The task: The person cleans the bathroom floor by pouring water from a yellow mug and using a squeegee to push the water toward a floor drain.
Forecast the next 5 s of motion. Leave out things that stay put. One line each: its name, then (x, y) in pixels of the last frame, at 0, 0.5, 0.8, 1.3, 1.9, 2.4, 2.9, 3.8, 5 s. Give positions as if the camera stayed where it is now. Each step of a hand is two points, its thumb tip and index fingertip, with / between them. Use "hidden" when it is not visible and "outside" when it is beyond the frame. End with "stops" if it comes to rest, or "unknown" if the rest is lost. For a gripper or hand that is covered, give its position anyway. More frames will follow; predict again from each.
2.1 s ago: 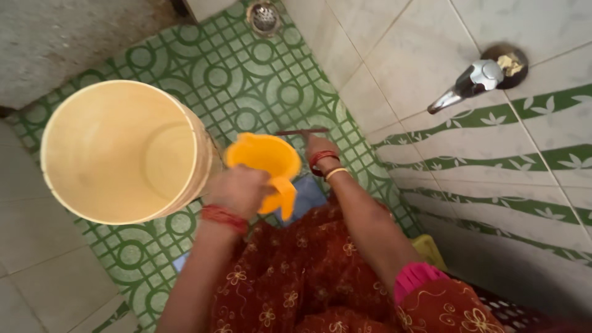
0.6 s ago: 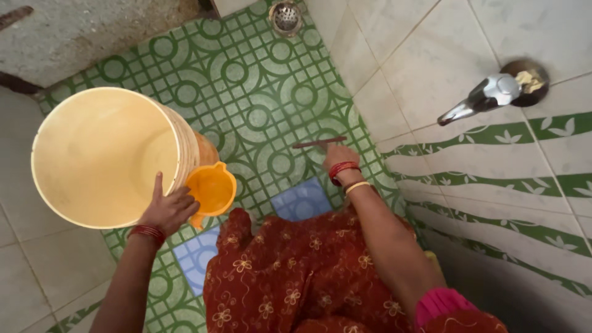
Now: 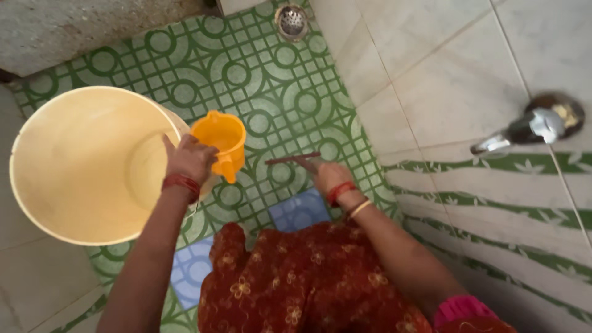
yellow plastic mug: (219, 141) (227, 132) (220, 130) (221, 128) (221, 125) (219, 123) (224, 118) (219, 117) (220, 121)
maroon hand squeegee: (299, 161) (304, 146) (299, 140) (298, 80) (268, 120) (251, 106) (222, 77) (283, 50) (319, 55)
left hand: (209, 160)/(213, 158) (214, 157)/(222, 150) (208, 157)/(217, 150) (210, 156)/(217, 149) (211, 154)/(219, 146) (210, 152)/(216, 143) (215, 148)/(219, 138) (209, 151)/(215, 135) (207, 152)/(218, 139)
right hand: (316, 175)/(317, 174) (322, 175)/(319, 157) (315, 160)/(312, 142) (302, 108)/(304, 91) (275, 148)/(276, 130) (260, 141)/(257, 130) (249, 101)/(239, 89) (296, 78)/(294, 61) (331, 72)/(330, 66)

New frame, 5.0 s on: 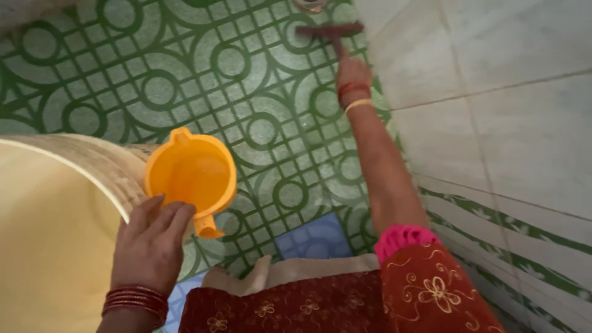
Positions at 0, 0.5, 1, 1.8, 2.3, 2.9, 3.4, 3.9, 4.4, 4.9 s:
yellow plastic mug: (191, 177) (189, 181) (195, 170) (191, 167) (199, 170) (200, 172) (200, 173) (207, 171) (207, 173) (210, 168)
maroon hand squeegee: (334, 38) (364, 140) (376, 153) (414, 170) (401, 84) (391, 82) (384, 52) (434, 192) (422, 32) (448, 177)
left hand: (173, 229)/(189, 207) (177, 223)/(188, 208) (182, 214)/(192, 199) (179, 210)/(187, 198) (191, 211)/(198, 196) (189, 215)/(198, 198) (189, 215)/(198, 201) (198, 209)/(207, 192) (198, 212)/(208, 195) (199, 203)/(210, 188)
right hand: (348, 63)/(348, 53) (385, 169)/(382, 145) (397, 192)/(398, 170) (413, 208)/(421, 206) (397, 130)/(410, 121) (386, 123)/(400, 114) (382, 92)/(385, 75) (436, 236)/(442, 214) (411, 99)/(415, 105) (435, 230)/(451, 209)

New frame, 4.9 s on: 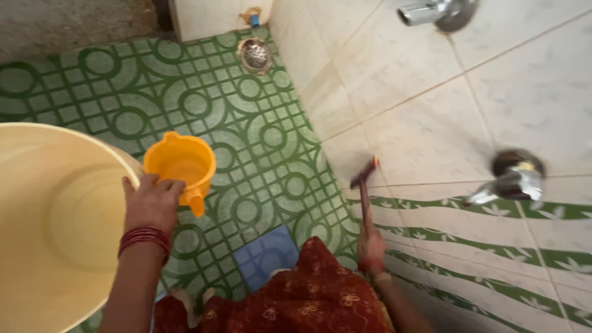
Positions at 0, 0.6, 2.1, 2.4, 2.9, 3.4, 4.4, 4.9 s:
yellow plastic mug: (180, 167) (178, 164) (177, 168) (179, 169) (176, 169) (180, 167) (222, 213) (337, 185)
maroon hand squeegee: (364, 184) (333, 98) (322, 124) (299, 65) (299, 79) (312, 46) (276, 214) (261, 187)
left hand: (170, 195)/(178, 184) (166, 193)/(174, 184) (167, 204)/(174, 192) (170, 206)/(176, 192) (168, 206)/(173, 191) (171, 200)/(177, 189) (216, 194)/(214, 189) (370, 179)/(366, 172)
right hand: (361, 227)/(369, 208) (335, 141)/(336, 137) (324, 154)/(329, 151) (297, 93)/(301, 90) (299, 116)/(302, 115) (307, 85)/(311, 69) (299, 246)/(285, 216) (271, 222)/(275, 218)

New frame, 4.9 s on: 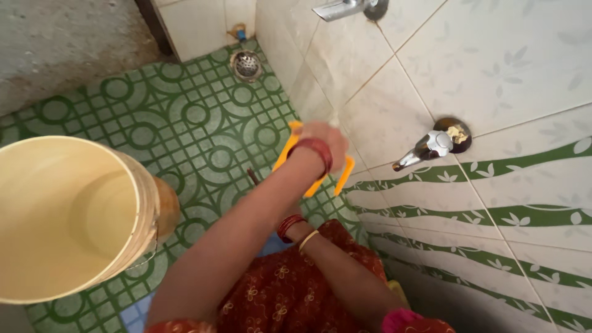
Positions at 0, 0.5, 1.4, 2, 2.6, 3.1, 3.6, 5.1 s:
yellow plastic mug: (305, 162) (89, 171) (129, 218) (140, 218) (127, 219) (201, 196) (165, 127) (162, 232)
maroon hand squeegee: (253, 178) (249, 189) (261, 206) (258, 206) (260, 198) (247, 155) (262, 181) (247, 184)
left hand: (332, 153)/(332, 148) (103, 173)/(95, 172) (151, 219)/(151, 211) (144, 224)/(142, 219) (131, 260)/(134, 249) (187, 226)/(195, 226) (166, 159)/(174, 157) (136, 263)/(149, 249)
right hand: (265, 209)/(270, 206) (267, 208)/(267, 204) (274, 205)/(280, 204) (266, 206)/(276, 210) (259, 198)/(276, 202) (259, 183)/(262, 179) (272, 192)/(278, 197) (262, 195)/(267, 190)

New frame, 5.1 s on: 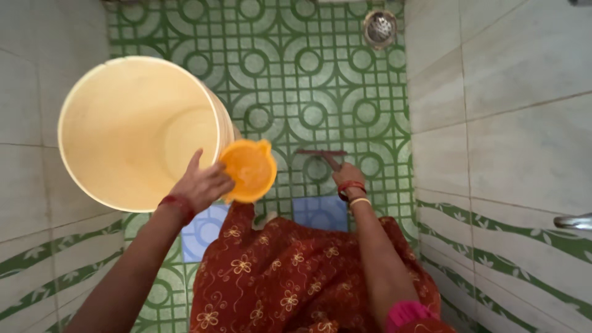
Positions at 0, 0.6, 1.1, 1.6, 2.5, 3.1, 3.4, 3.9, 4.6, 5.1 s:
yellow plastic mug: (248, 170) (258, 130) (262, 116) (256, 115) (255, 112) (257, 124) (260, 124) (261, 117) (264, 107) (263, 107)
maroon hand squeegee: (326, 155) (319, 146) (291, 151) (287, 102) (289, 105) (295, 123) (297, 136) (288, 105) (289, 94) (241, 85)
left hand: (219, 188)/(233, 180) (240, 147)/(246, 148) (250, 134)/(253, 141) (246, 135)/(246, 141) (247, 132)/(252, 133) (255, 130)/(254, 128) (255, 131)/(254, 129) (250, 134)/(252, 139) (251, 129)/(259, 128) (250, 129)/(257, 128)
right hand: (336, 172)/(341, 169) (328, 168)/(332, 166) (306, 174)/(301, 156) (296, 133)/(293, 110) (292, 141)/(299, 119) (296, 157)/(299, 143) (305, 166)/(306, 148) (285, 143)/(287, 138) (313, 128)/(306, 112) (272, 106)/(261, 91)

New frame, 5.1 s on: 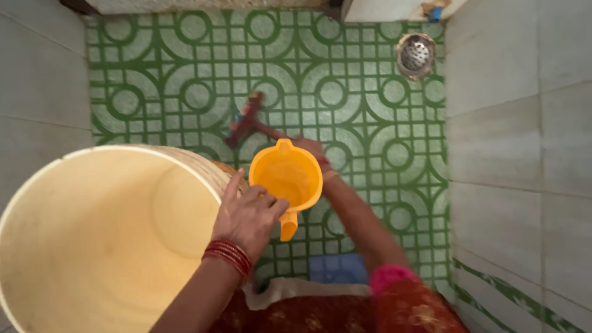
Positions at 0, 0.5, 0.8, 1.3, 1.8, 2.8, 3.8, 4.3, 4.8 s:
yellow plastic mug: (286, 179) (284, 178) (282, 175) (279, 174) (274, 171) (274, 177) (272, 178) (273, 181) (277, 178)
maroon hand squeegee: (253, 123) (355, 115) (274, 96) (353, 76) (243, 69) (382, 141) (392, 123) (409, 234) (411, 119)
left hand: (269, 210)/(278, 207) (268, 213)/(276, 209) (268, 212)/(279, 203) (267, 212)/(276, 202) (268, 212)/(274, 203) (261, 208)/(270, 201) (257, 209)/(268, 201) (255, 210)/(268, 201) (262, 209)/(274, 199)
right hand: (289, 149)/(276, 130) (383, 142)/(374, 124) (317, 117)/(297, 103) (379, 99)/(382, 97) (282, 97)/(271, 79) (388, 176)/(391, 162) (402, 144)/(402, 135) (423, 267)/(424, 240) (413, 145)/(414, 142)

